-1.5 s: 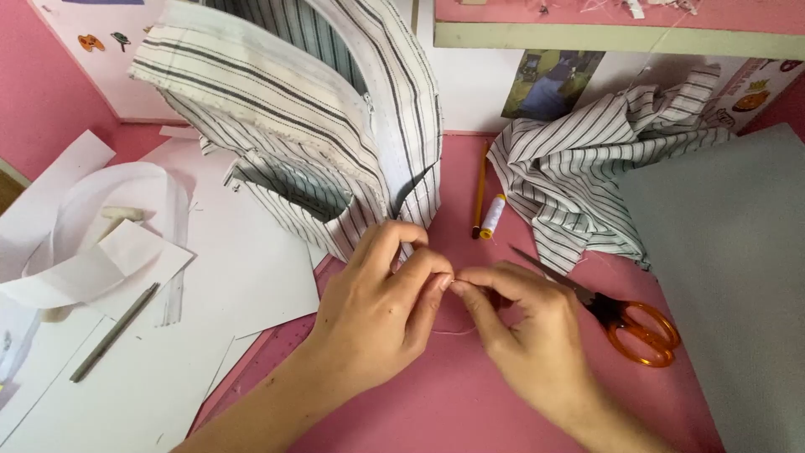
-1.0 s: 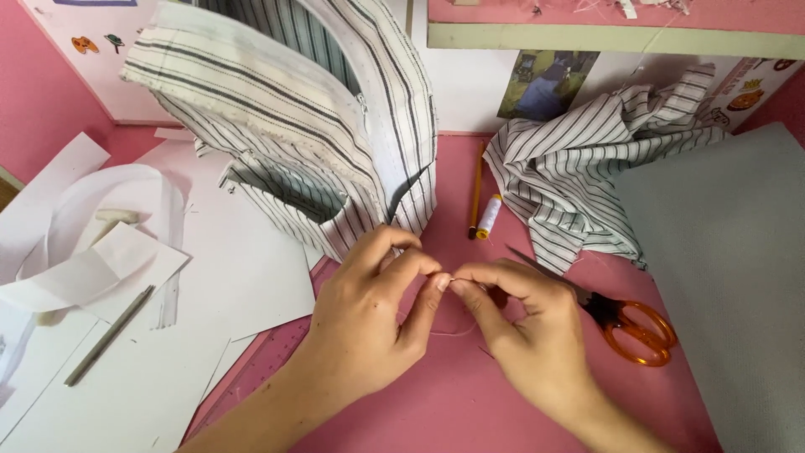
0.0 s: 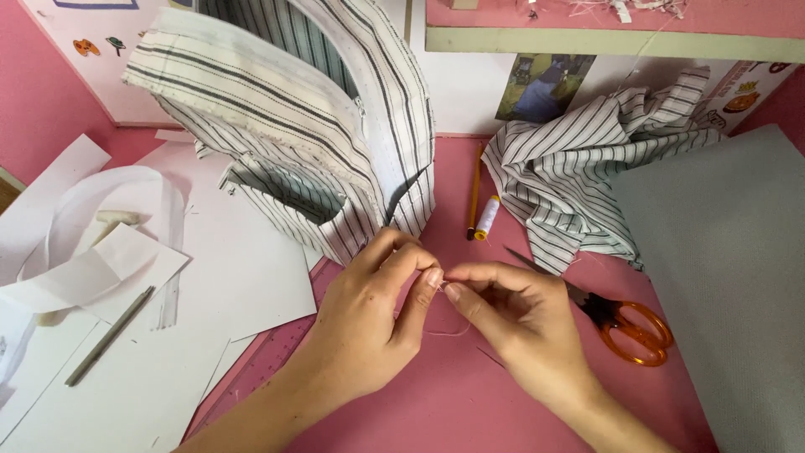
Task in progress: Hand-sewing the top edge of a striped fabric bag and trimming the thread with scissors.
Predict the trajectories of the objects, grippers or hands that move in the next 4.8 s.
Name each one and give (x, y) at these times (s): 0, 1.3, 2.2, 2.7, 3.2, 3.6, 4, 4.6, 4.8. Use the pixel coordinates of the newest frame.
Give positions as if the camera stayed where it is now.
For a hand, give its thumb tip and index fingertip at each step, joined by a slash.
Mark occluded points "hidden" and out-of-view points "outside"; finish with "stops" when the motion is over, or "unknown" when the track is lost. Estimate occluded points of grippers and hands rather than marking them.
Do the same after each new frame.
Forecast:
white sewing thread: (440, 286) (446, 280) (454, 276) (453, 279) (452, 277) (449, 281) (443, 292) (468, 308) (472, 311)
left hand: (433, 270)/(431, 278) (433, 272)/(430, 276) (431, 274)/(443, 260) (483, 331)/(482, 328) (466, 304)/(470, 307) (474, 334)/(480, 270) (459, 323)/(442, 349) (475, 330)/(479, 344) (479, 328)/(482, 345)
right hand: (449, 295)/(443, 276) (451, 289)/(442, 283) (460, 283)/(452, 279) (459, 281)/(448, 284) (460, 281)/(446, 283) (458, 290)/(443, 279) (450, 292)/(439, 288) (473, 279)/(456, 281) (477, 272)/(455, 276)

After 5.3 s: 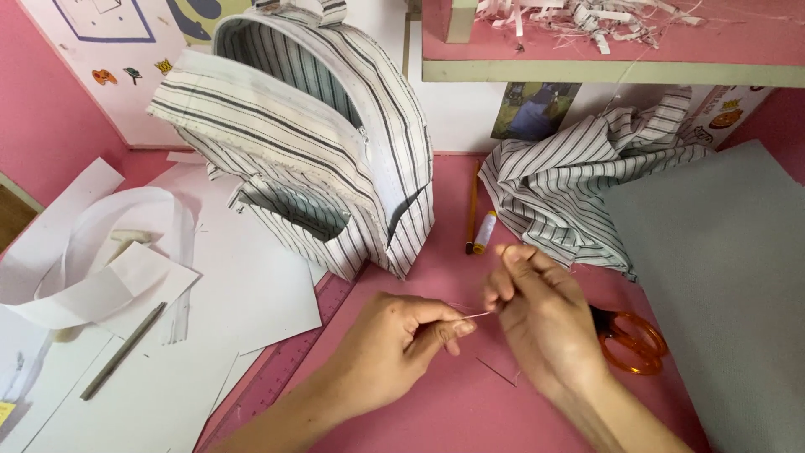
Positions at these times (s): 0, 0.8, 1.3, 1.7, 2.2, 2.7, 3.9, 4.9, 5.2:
white sewing thread: (478, 315) (452, 306) (466, 281) (462, 251) (384, 234) (360, 242) (508, 308) (449, 364) (390, 328)
sewing needle: (496, 371) (496, 371) (496, 371) (496, 371) hidden hidden hidden (624, 242) (626, 242)
left hand: (463, 328)/(474, 333) (451, 309)/(457, 326) (447, 300)/(457, 304) (398, 288)/(424, 295) (16, 265)/(67, 272) outside (493, 346)/(502, 334) (338, 428)/(275, 449) (79, 367)/(49, 413)
right hand: (511, 257)/(497, 256) (447, 317)/(443, 318) (495, 270)/(485, 273) (561, 231)/(551, 239) (633, 245)/(628, 237) (640, 221)/(624, 229) (515, 267)/(440, 303) (603, 216)/(599, 228) (612, 217)/(603, 229)

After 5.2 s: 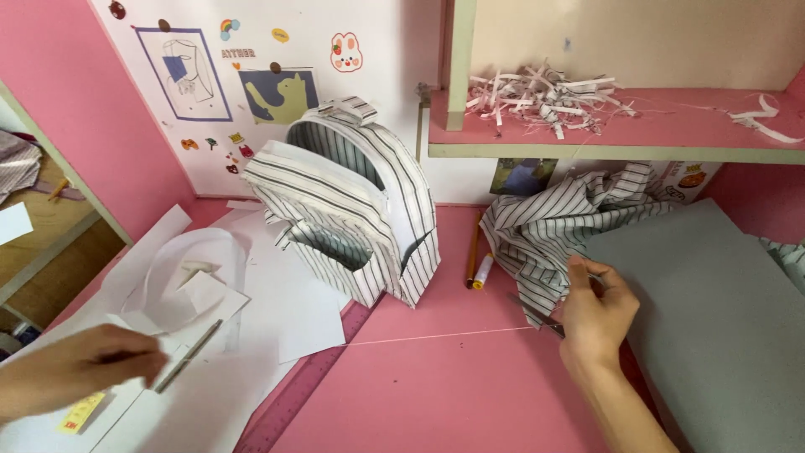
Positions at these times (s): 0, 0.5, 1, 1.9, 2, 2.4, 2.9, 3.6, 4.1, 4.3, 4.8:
striped fabric backpack: (347, 204) (347, 204) (358, 196) (391, 213) (394, 224) (397, 233) (392, 232) (385, 235) (378, 240) stops
white sewing thread: (402, 338) (424, 353) (450, 344) (452, 337) (457, 338) (468, 331) (459, 334) stops
sewing needle: (596, 279) hidden hidden hidden hidden (491, 270) (472, 291) stops
left hand: (168, 359)/(143, 393) (206, 333)/(192, 353) (405, 270)/(391, 282) (404, 279)/(399, 306) (409, 284)/(420, 306) (455, 286)/(454, 268) (457, 279)/(458, 274) (448, 278)/(453, 273) (457, 280)/(459, 280) (459, 279)/(462, 282) (448, 281)/(458, 277)
right hand: (577, 257)/(571, 266) (570, 257)/(564, 264) (535, 266)/(529, 267) (496, 293)/(489, 288) (495, 290)/(490, 288) (509, 275)/(497, 274) (479, 304)/(474, 308) (471, 308)/(461, 305) (472, 306)/(464, 311) (473, 305)/(465, 311) (474, 299)/(470, 305)

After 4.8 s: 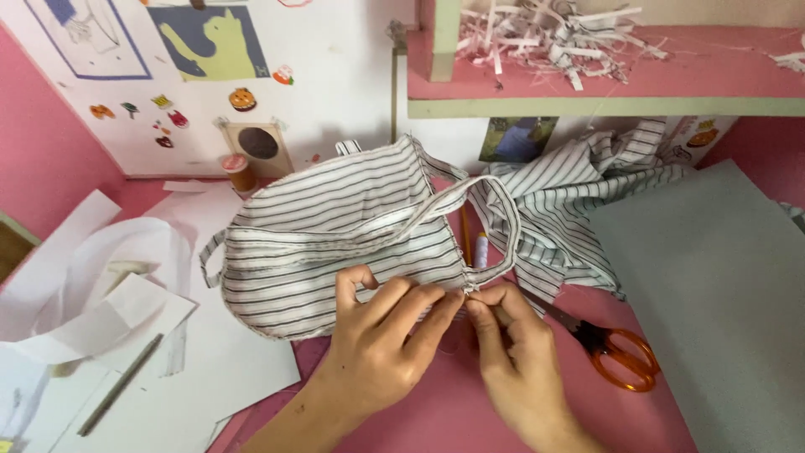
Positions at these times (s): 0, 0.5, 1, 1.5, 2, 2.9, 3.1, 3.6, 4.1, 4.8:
striped fabric backpack: (345, 242) (332, 232) (335, 225) (325, 220) (315, 219) (310, 216) (313, 214) (310, 217) (313, 217) (305, 216)
white sewing thread: (450, 350) (443, 345) (444, 344) (446, 341) hidden hidden hidden (430, 342) (429, 354) (435, 339)
sewing needle: (468, 296) (455, 299) (457, 301) (454, 292) (453, 305) (446, 296) (450, 300) (446, 291) (445, 297) (439, 279)
left hand: (443, 297)/(456, 291) (435, 283)/(442, 285) (435, 285)/(441, 286) (428, 281)/(439, 283) (427, 279)/(434, 275) (418, 284)/(429, 280) (416, 285)/(429, 288) (405, 287)/(426, 283) (412, 290)/(428, 291) (397, 281)/(411, 293)
right hand: (472, 306)/(468, 315) (456, 313)/(443, 319) (458, 312)/(449, 319) (460, 301)/(453, 301) (457, 315)/(446, 306) (448, 305)/(436, 309) (450, 311)/(438, 314) (443, 298)/(434, 306) (439, 311)/(426, 315) (443, 275)/(442, 281)

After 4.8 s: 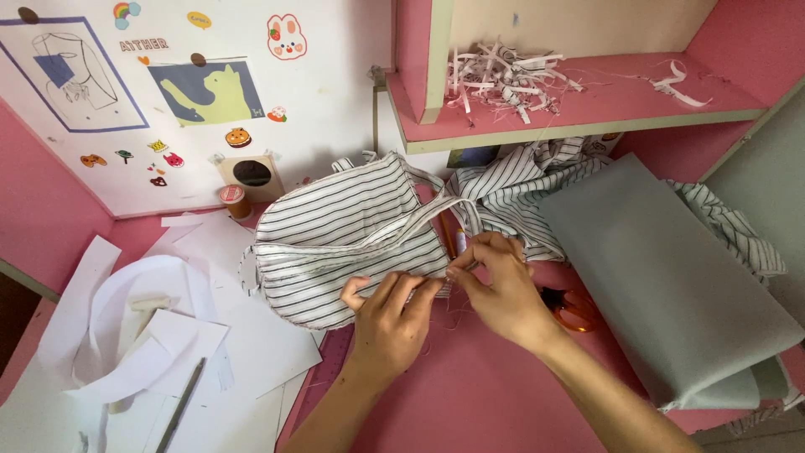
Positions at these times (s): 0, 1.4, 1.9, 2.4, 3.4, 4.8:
striped fabric backpack: (350, 242) (350, 241) (353, 243) (357, 244) (364, 255) (362, 255)
white sewing thread: (453, 317) (458, 313) (461, 316) (464, 303) (684, 326) (602, 282)
sewing needle: (449, 273) (449, 281) (452, 287) (475, 219) hidden hidden
left hand: (426, 280)/(439, 287) (428, 286)/(437, 289) (432, 288)/(441, 293) (433, 293)/(443, 298) (442, 303)/(447, 301) (441, 295)/(446, 301)
right hand: (452, 270)/(451, 274) (450, 276)/(452, 289) (453, 286)/(450, 291) (504, 202)/(500, 212) outside (686, 279)/(672, 278)

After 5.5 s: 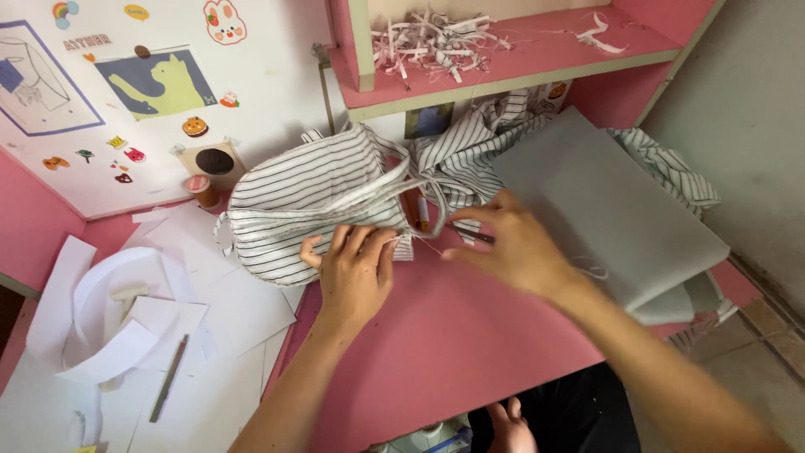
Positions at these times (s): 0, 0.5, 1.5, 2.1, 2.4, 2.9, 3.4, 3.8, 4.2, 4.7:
striped fabric backpack: (317, 206) (315, 207) (314, 203) (315, 203) (315, 204) (308, 204) stops
white sewing thread: (434, 249) (433, 252) (434, 253) (420, 238) (445, 242) (467, 304) (467, 304) (465, 300) (441, 265) (507, 173)
left hand: (389, 240)/(392, 239) (386, 243)/(388, 237) (390, 241)/(393, 236) (391, 242)/(394, 236) (390, 238)/(392, 234) (371, 229)/(377, 232) (372, 231)/(372, 230) (376, 235)/(377, 234) stops
right hand: (454, 258)/(451, 221) (413, 231)/(405, 227) (415, 231)/(407, 233) (450, 190)/(450, 190) (501, 258)/(504, 260) (540, 330)/(513, 296) (399, 226)/(403, 225) (408, 209)/(408, 212) (442, 177)/(448, 186) (614, 141)/(597, 147)

